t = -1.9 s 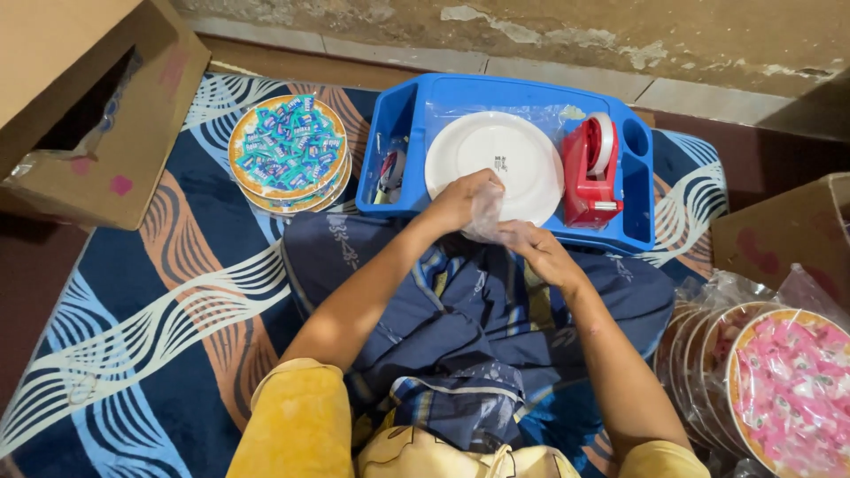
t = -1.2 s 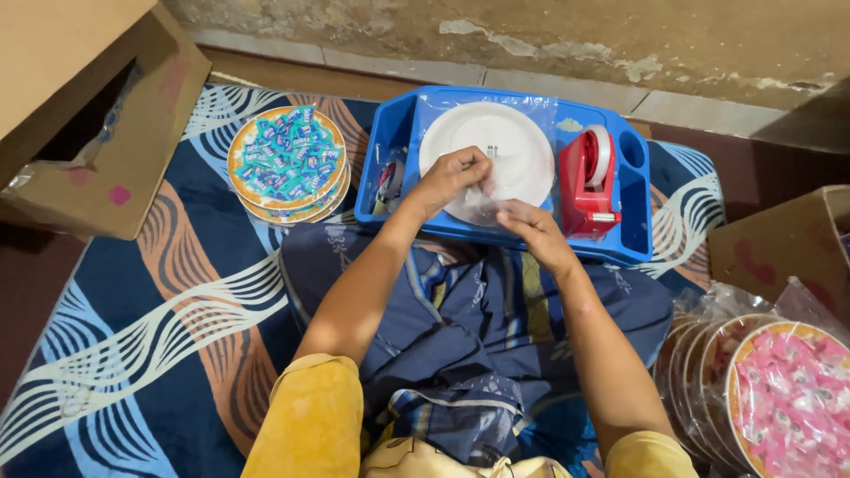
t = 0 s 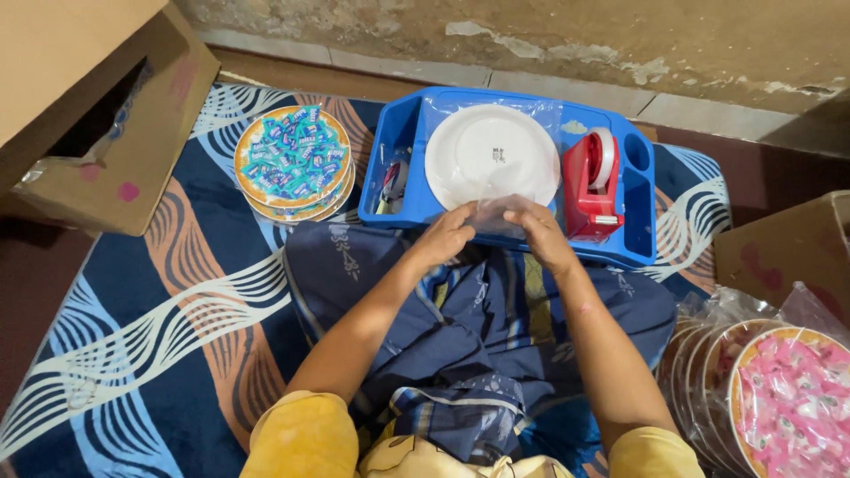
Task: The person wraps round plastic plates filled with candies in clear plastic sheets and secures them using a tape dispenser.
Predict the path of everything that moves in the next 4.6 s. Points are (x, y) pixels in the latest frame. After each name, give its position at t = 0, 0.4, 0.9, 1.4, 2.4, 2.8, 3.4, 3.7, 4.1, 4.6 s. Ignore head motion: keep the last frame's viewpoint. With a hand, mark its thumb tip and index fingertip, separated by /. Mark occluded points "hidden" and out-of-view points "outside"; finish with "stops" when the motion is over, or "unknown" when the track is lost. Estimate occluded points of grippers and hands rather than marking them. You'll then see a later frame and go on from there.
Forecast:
left hand: (474, 234)/(485, 206) (490, 234)/(483, 201) (494, 222)/(488, 214) (502, 188)/(497, 192) (509, 203)/(496, 191) (486, 219)/(477, 209) (492, 224)/(481, 211) (491, 221)/(483, 214) (497, 225)/(487, 211) (489, 187)/(478, 172)
right hand: (501, 215)/(493, 205) (516, 222)/(512, 219) (503, 212)/(520, 184) (504, 217)/(507, 219) (523, 205)/(516, 211) (500, 225)/(526, 190) (495, 225)/(492, 220) (496, 219)/(513, 195) (526, 187)/(522, 187) (523, 190)/(544, 179)

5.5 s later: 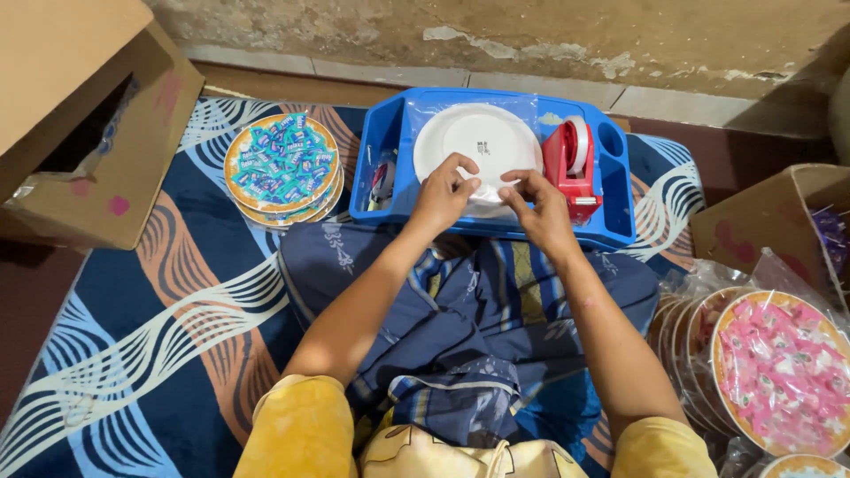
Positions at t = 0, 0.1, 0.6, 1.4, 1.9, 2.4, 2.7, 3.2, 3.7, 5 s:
left hand: (475, 184)/(477, 175) (471, 182)/(480, 177) (474, 197)/(476, 196) (470, 215)/(479, 197) (470, 186)/(470, 188) (467, 190)/(463, 191) (472, 187)/(459, 177) (479, 190)/(468, 178) stops
right hand: (503, 194)/(503, 179) (502, 191)/(503, 181) (499, 208)/(500, 195) (497, 204)/(503, 206) (496, 200)/(501, 197) (499, 196)/(505, 205) (502, 190)/(504, 206) (497, 191)/(507, 199) (503, 180)/(508, 193) (588, 194)/(589, 198)

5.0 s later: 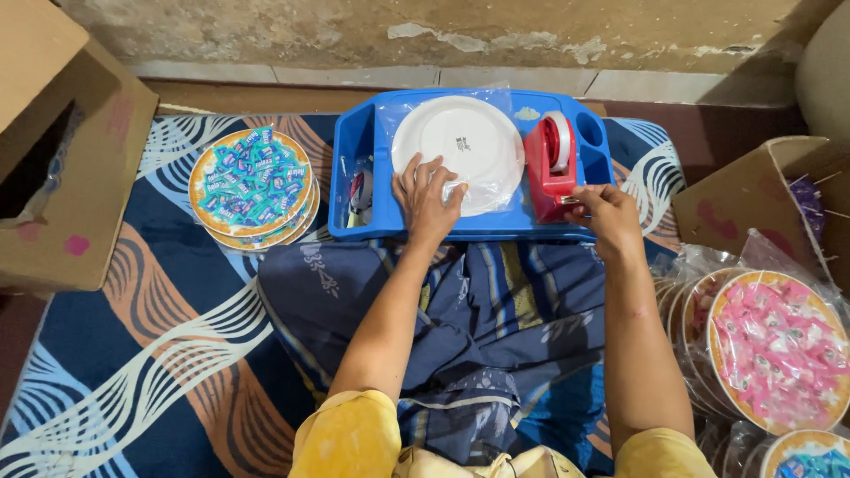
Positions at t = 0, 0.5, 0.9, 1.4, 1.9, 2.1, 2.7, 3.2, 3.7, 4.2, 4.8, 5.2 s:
strip of clear tape: (568, 198) (571, 205) (571, 205) (564, 211) (492, 183) (480, 179) (467, 184) (462, 183) (465, 182) (461, 180) (462, 182) hidden
right hand: (579, 189)/(579, 193) (580, 212)/(579, 204) (574, 205)/(579, 204) (571, 210)/(570, 212) (484, 188)/(495, 170) (476, 183)/(492, 154) (496, 175)/(477, 175) (473, 185)/(468, 180) (467, 186)/(479, 167) (483, 191)/(462, 177) (487, 197)/(466, 180) (506, 203)/(501, 182)

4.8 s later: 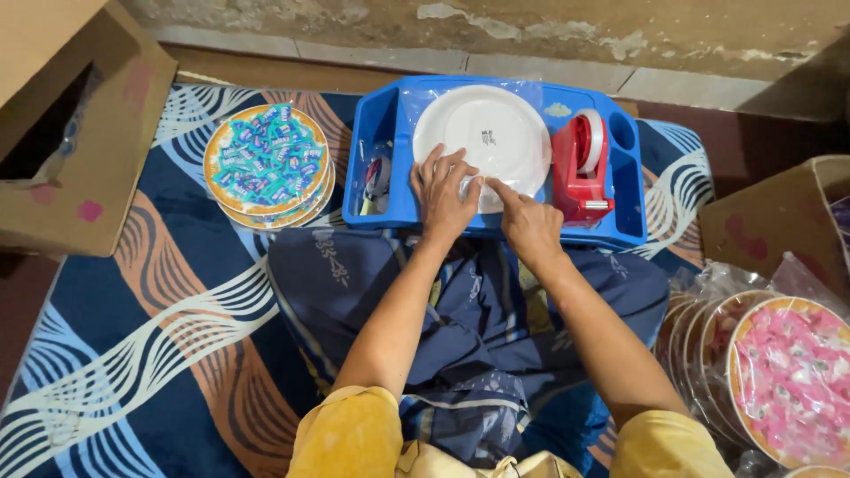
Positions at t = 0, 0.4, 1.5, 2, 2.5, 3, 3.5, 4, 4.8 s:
white plate in clear plastic wrap: (482, 147) (479, 151) (451, 198) (454, 204) (472, 191) (463, 205) (480, 186) stops
left hand: (479, 182)/(474, 177) (478, 187)/(472, 182) (449, 231)/(422, 203) (450, 227)/(434, 195) (446, 191)/(451, 165) (466, 228)/(457, 196) (451, 211)/(468, 193) (479, 247)/(473, 243) (482, 227)/(473, 217)
right hand: (511, 198)/(490, 179) (529, 205)/(525, 183) (478, 253)/(468, 260) (484, 268)/(482, 264) (507, 245)/(506, 247) (490, 280)/(492, 271) (509, 285)/(515, 264) (494, 248)/(495, 245) (486, 229)/(501, 235)

